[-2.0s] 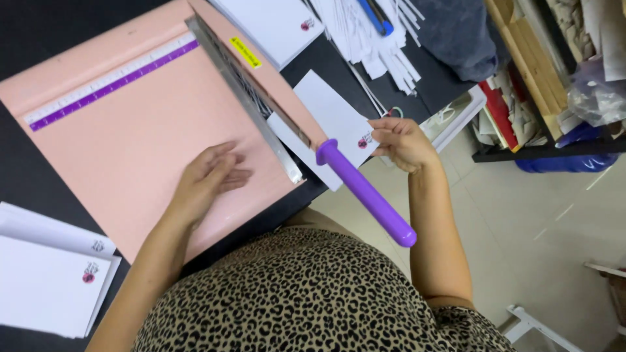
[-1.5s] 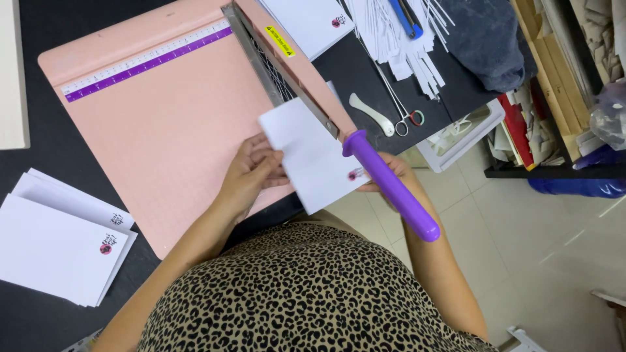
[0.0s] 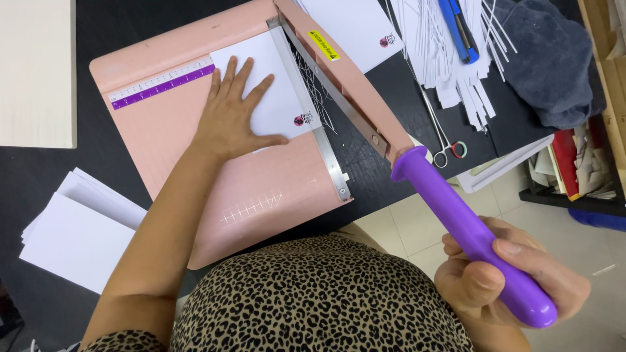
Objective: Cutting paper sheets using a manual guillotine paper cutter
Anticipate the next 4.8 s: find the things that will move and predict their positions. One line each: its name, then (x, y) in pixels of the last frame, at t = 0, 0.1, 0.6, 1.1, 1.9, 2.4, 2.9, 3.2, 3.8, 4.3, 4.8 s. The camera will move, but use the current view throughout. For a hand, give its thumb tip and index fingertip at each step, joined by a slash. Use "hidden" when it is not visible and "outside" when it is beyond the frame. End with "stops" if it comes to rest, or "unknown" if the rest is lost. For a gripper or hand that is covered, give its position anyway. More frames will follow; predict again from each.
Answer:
pink cutter blade arm with purple handle: (389, 135) (390, 136) (389, 136) (391, 135) (384, 156) (356, 166) (356, 165) (389, 170) (374, 145) stops
white paper sheet with rose logo: (264, 92) (263, 93) (265, 93) (268, 92) (272, 97) (287, 100) (284, 109) (277, 116) (235, 125) (169, 153) (78, 231)
white paper sheet with rose logo: (356, 27) (356, 27) (356, 27) (356, 27) (356, 27) (356, 27) (356, 27) (356, 27) (356, 27) (344, 12) (388, 121)
left hand: (287, 142)/(272, 76) (287, 141)/(272, 76) (287, 141)/(272, 76) (287, 141)/(272, 75) (314, 111)/(279, 43) (319, 124)/(284, 41) (316, 124)/(284, 41) (313, 122)/(279, 46) (252, 138)/(232, 88) (155, 154)/(101, 123) (20, 232)/(31, 244)
right hand: (494, 264)/(522, 244) (493, 262)/(525, 245) (489, 264)/(512, 243) (486, 265)/(509, 245) (475, 278)/(440, 231) (377, 238)/(372, 231) (385, 242)/(370, 230) (490, 348)/(436, 200) (397, 99)/(400, 83) (366, 55)/(396, 37) (417, 151)/(420, 138)

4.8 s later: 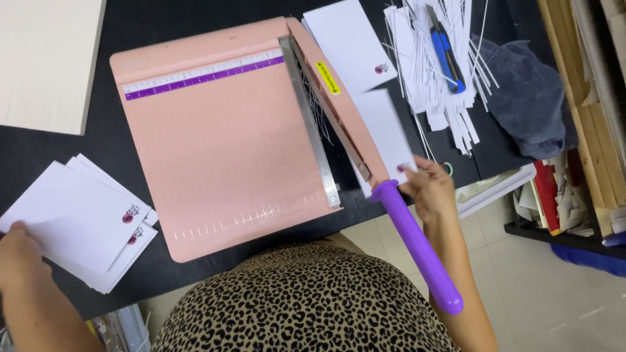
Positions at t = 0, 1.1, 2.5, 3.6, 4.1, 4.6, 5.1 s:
pink cutter blade arm with purple handle: (369, 159) (376, 156) (364, 149) (355, 176) (353, 181) (357, 181) (349, 180)
white paper sheet with rose logo: (73, 219) (95, 213) stops
white paper sheet with rose logo: (380, 140) (257, 152) (263, 110) (284, 105) (275, 109) (280, 109) (285, 106)
left hand: (15, 215)/(23, 229) (290, 200)/(271, 138) (294, 156)/(277, 95) (318, 135)/(294, 61) (316, 134)/(294, 63) (317, 133)/(297, 74) (320, 132)/(298, 72)
right hand: (406, 170)/(409, 159) (423, 258)/(445, 226) (450, 280)/(454, 240) (367, 244)/(362, 231) (381, 247)/(364, 226) (375, 239)/(365, 229) (363, 233)/(349, 222)

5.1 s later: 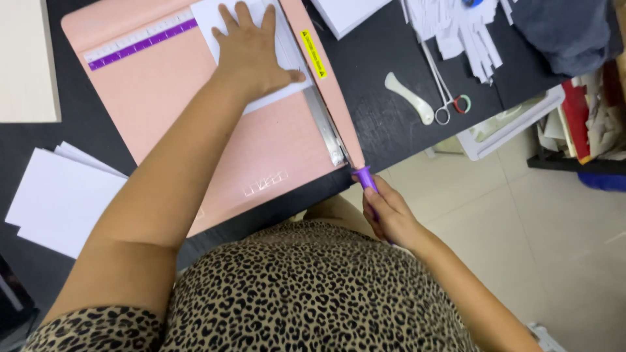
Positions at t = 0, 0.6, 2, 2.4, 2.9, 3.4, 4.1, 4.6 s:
pink cutter blade arm with purple handle: (345, 132) (357, 131) (357, 131) (357, 131) (357, 131) (357, 131) (388, 68) (381, 67)
white paper sheet with rose logo: (252, 49) (220, 84) (78, 212) (81, 207) (42, 215) stops
white paper sheet with rose logo: (350, 12) (350, 12) (350, 12) outside outside (201, 49) (226, 27) (227, 27)
left hand: (308, 80)/(272, 9) (268, 102)/(225, 46) (14, 214)/(26, 214) (20, 197)/(20, 210) (224, 41)/(180, 10) (234, 78)/(206, 35) (280, 95)/(252, 25) (281, 96)/(252, 26)
right hand: (370, 190)/(354, 180) (380, 82)/(386, 95) (348, 18)/outside (335, 16)/outside (269, 91)/(252, 54) (387, 227)/(439, 183) (610, 275)/(496, 188) (595, 258)/(492, 183)

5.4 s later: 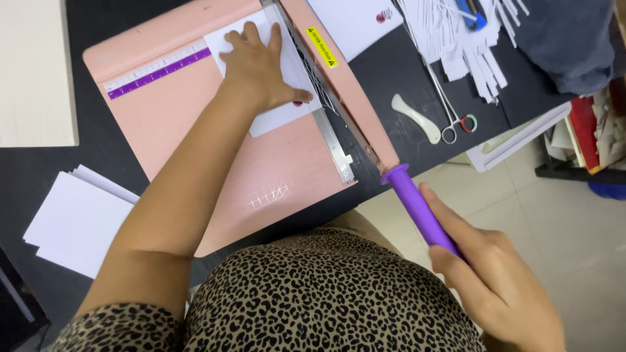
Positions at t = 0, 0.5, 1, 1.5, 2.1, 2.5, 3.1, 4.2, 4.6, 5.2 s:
pink cutter blade arm with purple handle: (374, 140) (375, 147) (390, 123) (380, 124) (379, 130) (375, 128) (374, 128) (373, 155) (383, 159) (370, 139)
white paper sheet with rose logo: (264, 73) (266, 77) (264, 79) (258, 81) (214, 102) (223, 71) (230, 74) (239, 78) (232, 90) (98, 210)
left hand: (315, 100)/(275, 23) (316, 100)/(277, 21) (315, 99)/(274, 22) (298, 112)/(263, 49) (250, 138)/(222, 88) (272, 97)/(234, 61) (274, 98)/(240, 64) (303, 80)/(268, 24) (238, 122)/(248, 67) (60, 199)/(67, 195)
right hand: (434, 248)/(413, 187) (434, 246)/(407, 182) (562, 291)/(465, 162) (559, 301)/(463, 168) outside/(453, 191) outside/(451, 204) outside/(442, 200) (426, 267)/(411, 202) outside/(398, 221) (336, 59)/(358, 9)

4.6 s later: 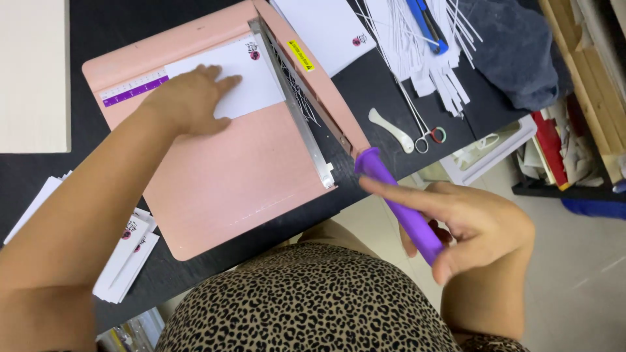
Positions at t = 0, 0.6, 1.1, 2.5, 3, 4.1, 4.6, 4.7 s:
pink cutter blade arm with purple handle: (350, 133) (344, 128) (344, 128) (344, 128) (344, 128) (336, 122) (346, 125) (345, 124)
white paper sheet with rose logo: (225, 83) (99, 189) (83, 230) (71, 226) stops
white paper sheet with rose logo: (327, 31) (327, 31) outside (267, 165) (209, 175) (194, 95) (203, 92) (204, 90)
left hand: (229, 124)/(239, 76) (56, 192)/(63, 187) (58, 260)/(64, 229) (262, 166)/(233, 136) (224, 167)/(195, 145) (260, 130)/(238, 73) (265, 132)/(243, 67) (265, 131)/(242, 66)
right hand: (444, 281)/(367, 188) (318, 73)/(336, 31) (334, 57)/(330, 39) (338, 190)/(337, 178) (316, 190)/(311, 181) (454, 246)/(472, 226) (467, 259)/(479, 237) (465, 257)/(478, 232)

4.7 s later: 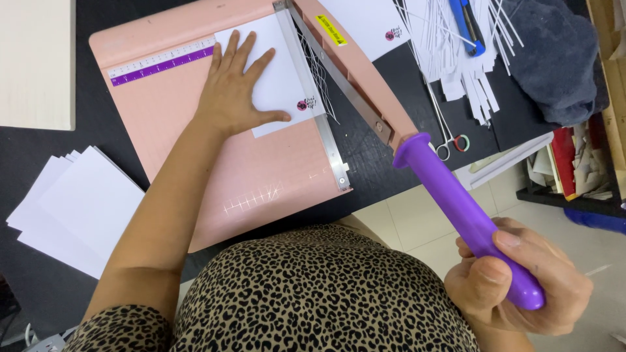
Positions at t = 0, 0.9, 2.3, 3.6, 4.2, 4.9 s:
pink cutter blade arm with purple handle: (393, 119) (391, 116) (360, 159) (404, 106) (408, 95) (412, 94)
white paper sheet with rose logo: (270, 73) (277, 76) (280, 80) (260, 64) stops
left hand: (290, 119)/(273, 50) (302, 114)/(278, 52) (320, 109)/(297, 35) (294, 92)/(267, 59) (298, 91)/(271, 58) (311, 82)/(275, 61)
right hand: (500, 263)/(513, 240) (497, 239)/(479, 204) (378, 207)/(366, 210) (478, 229)/(446, 172) (492, 214)/(463, 165) (570, 261)/(452, 174)

